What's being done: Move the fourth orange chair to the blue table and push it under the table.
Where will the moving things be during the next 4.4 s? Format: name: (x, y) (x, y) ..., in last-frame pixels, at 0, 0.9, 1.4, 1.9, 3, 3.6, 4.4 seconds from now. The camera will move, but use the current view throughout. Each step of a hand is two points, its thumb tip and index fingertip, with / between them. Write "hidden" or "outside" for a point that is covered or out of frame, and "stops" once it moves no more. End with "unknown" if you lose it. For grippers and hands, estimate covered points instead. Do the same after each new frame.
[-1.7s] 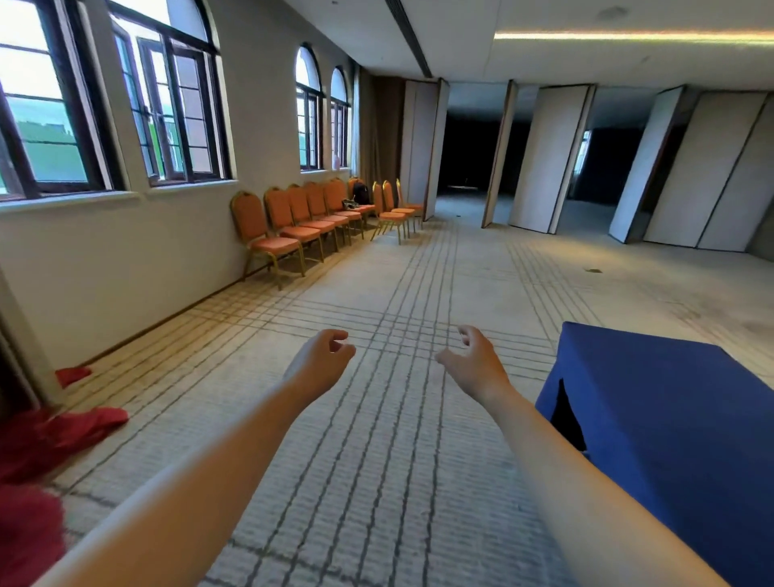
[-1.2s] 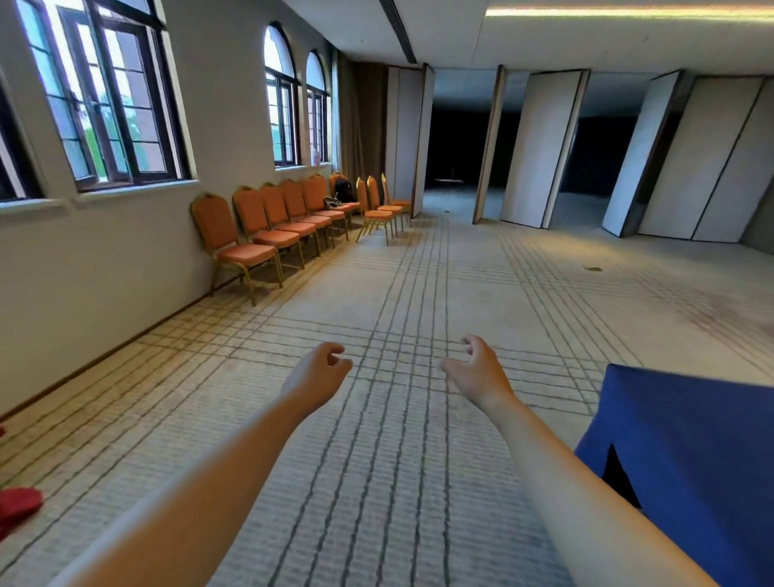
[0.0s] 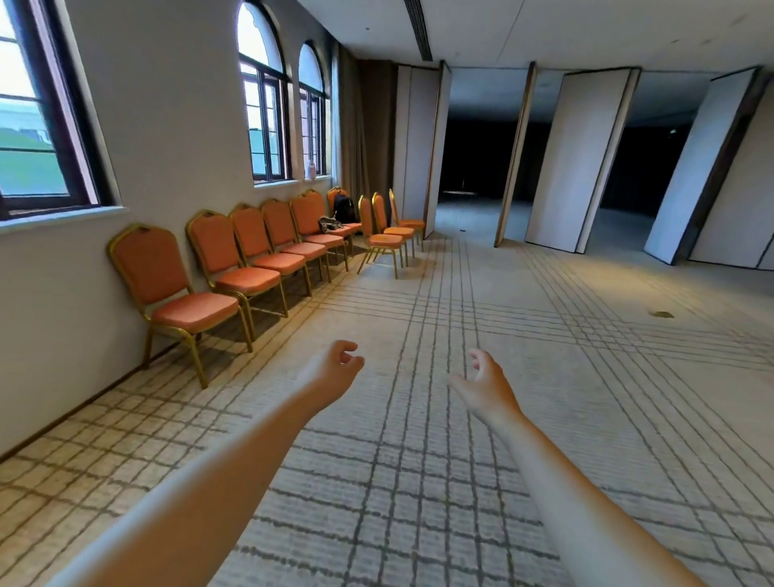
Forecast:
left hand: (363, 353)/(355, 344) (361, 229)/(358, 228) (367, 213)/(365, 213) (371, 204)/(370, 204) (376, 195)/(374, 196) (378, 196)/(377, 197) (377, 205)/(376, 207)
right hand: (446, 369)/(469, 346) (395, 237)/(406, 232) (394, 216)/(402, 213) (392, 207)/(399, 205) (390, 196)/(396, 196) (391, 198)/(396, 198) (392, 207)/(395, 208)

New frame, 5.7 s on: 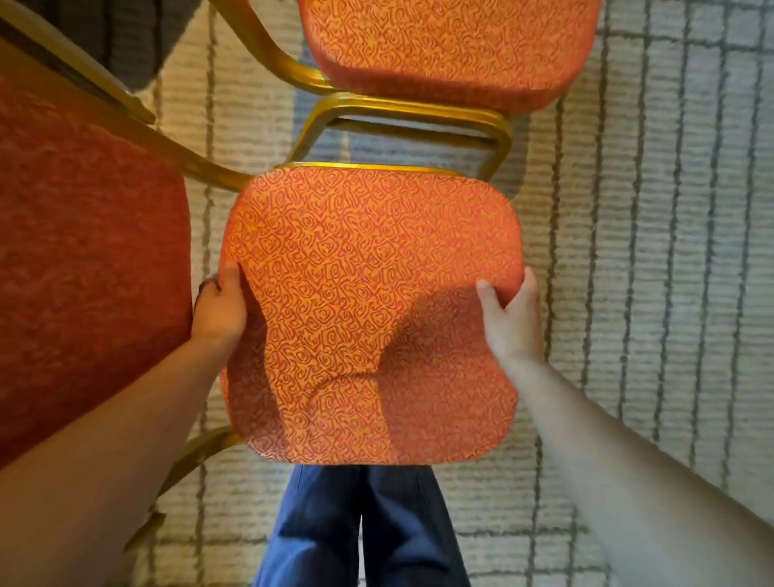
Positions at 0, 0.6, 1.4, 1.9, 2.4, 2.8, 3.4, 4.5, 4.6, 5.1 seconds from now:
orange chair with gold frame: (370, 315) (370, 297) (382, 316) (428, 394) outside outside hidden outside outside outside
left hand: (226, 261)/(229, 280) (225, 252)/(259, 274) (224, 264)/(258, 294) (95, 269)/(184, 351) unknown
right hand: (481, 283)/(523, 271) (481, 280)/(482, 295) (498, 291)/(501, 307) (687, 352)/(640, 361) unknown

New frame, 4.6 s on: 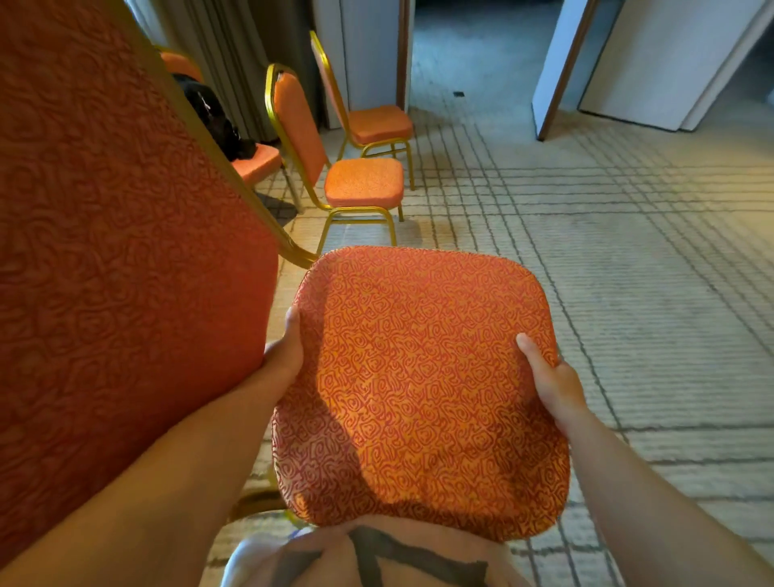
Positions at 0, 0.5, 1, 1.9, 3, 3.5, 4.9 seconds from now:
orange chair with gold frame: (418, 390) outside hidden hidden hidden hidden hidden
left hand: (293, 307)/(286, 354) (438, 541)/(426, 573) outside unknown
right hand: (519, 335)/(521, 357) outside unknown

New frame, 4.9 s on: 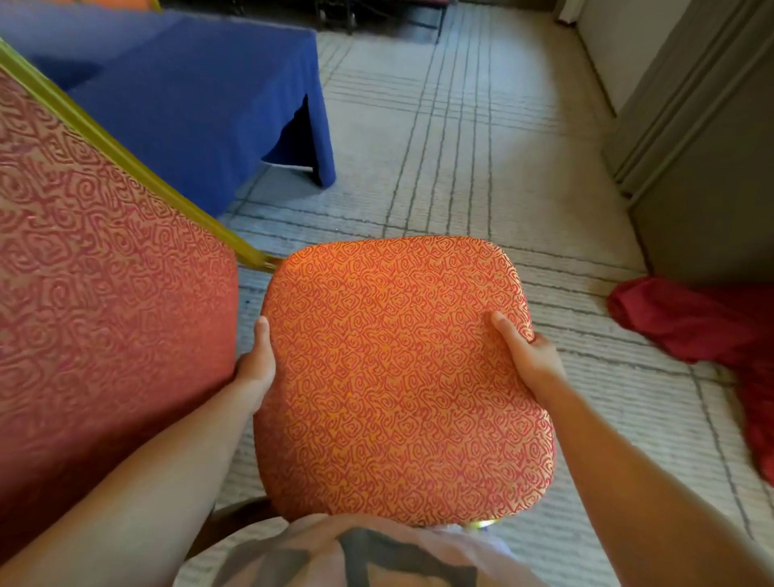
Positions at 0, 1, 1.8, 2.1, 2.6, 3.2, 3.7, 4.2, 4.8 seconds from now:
orange chair with gold frame: (399, 380) (266, 300) (284, 304) (284, 332) (291, 357) (294, 362) stops
left hand: (261, 315)/(271, 361) (175, 395)/(223, 408) (311, 370)/(332, 366) (322, 388)/(338, 380) (324, 396)/(344, 397) (338, 397)/(353, 390) (302, 360)/(317, 366) (315, 283)/(328, 293) (302, 317)/(305, 332)
right hand: (493, 315)/(497, 338) (240, 202)/(254, 214) (205, 262)/(218, 267) (207, 305)/(214, 305) (224, 343)/(233, 341) (231, 345)/(234, 341) (257, 309)/(243, 313) (309, 249)/(288, 251) (315, 258)/(301, 259)

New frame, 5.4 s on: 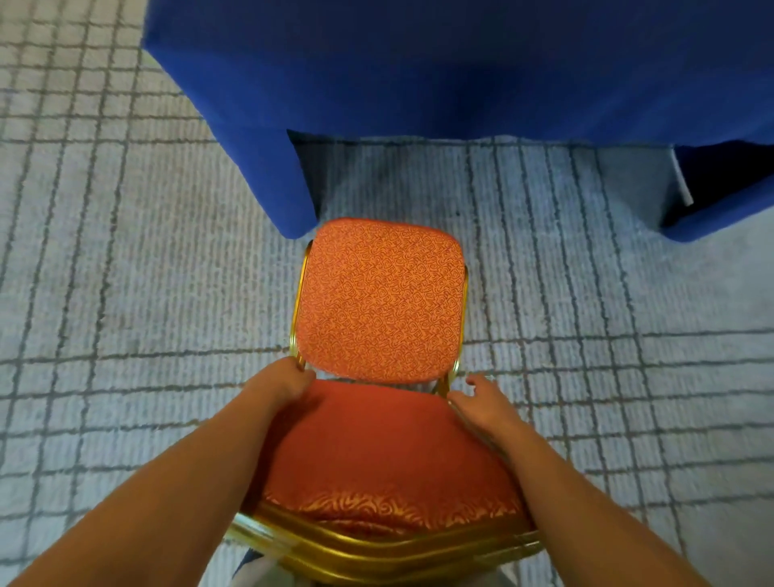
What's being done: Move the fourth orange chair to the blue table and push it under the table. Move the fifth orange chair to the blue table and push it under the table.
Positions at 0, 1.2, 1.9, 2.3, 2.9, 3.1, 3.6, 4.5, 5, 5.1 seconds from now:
orange chair with gold frame: (380, 305) (380, 299) (385, 189) (382, 146) (378, 125) (373, 105) (336, 50) hidden hidden hidden
left hand: (311, 368)/(300, 385) (295, 381)/(266, 405) (314, 228)/(285, 260) (322, 140)/(292, 174) (298, 73)/(274, 97) (291, 41)/(269, 63) (261, 6)/(248, 37) outside outside outside
right hand: (452, 393)/(464, 381) (454, 403)/(460, 420) (463, 238)/(464, 266) (460, 143)/(465, 170) (430, 76)/(437, 90) (428, 67)/(445, 97) outside/(374, 21) outside outside outside

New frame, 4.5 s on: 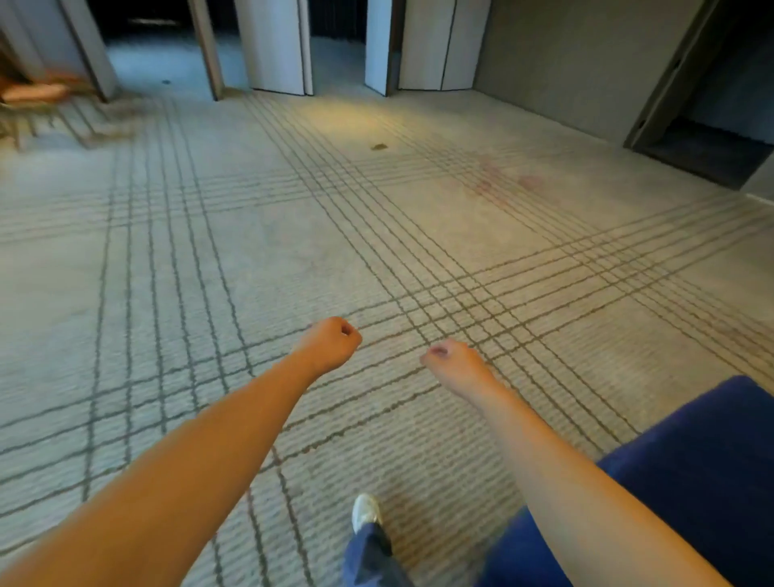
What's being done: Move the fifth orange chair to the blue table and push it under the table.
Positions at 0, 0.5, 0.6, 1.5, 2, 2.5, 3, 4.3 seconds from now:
left hand: (358, 333)/(354, 347) (226, 204)/(225, 212) (203, 189)/(201, 197) (130, 51)/(130, 53) (112, 3)/(114, 8) outside/(112, 1) outside outside
right hand: (419, 353)/(421, 361) (290, 204)/(295, 207) (267, 186)/(273, 188) (171, 47)/(176, 47) (148, 9)/(150, 6) (145, 1)/outside outside outside

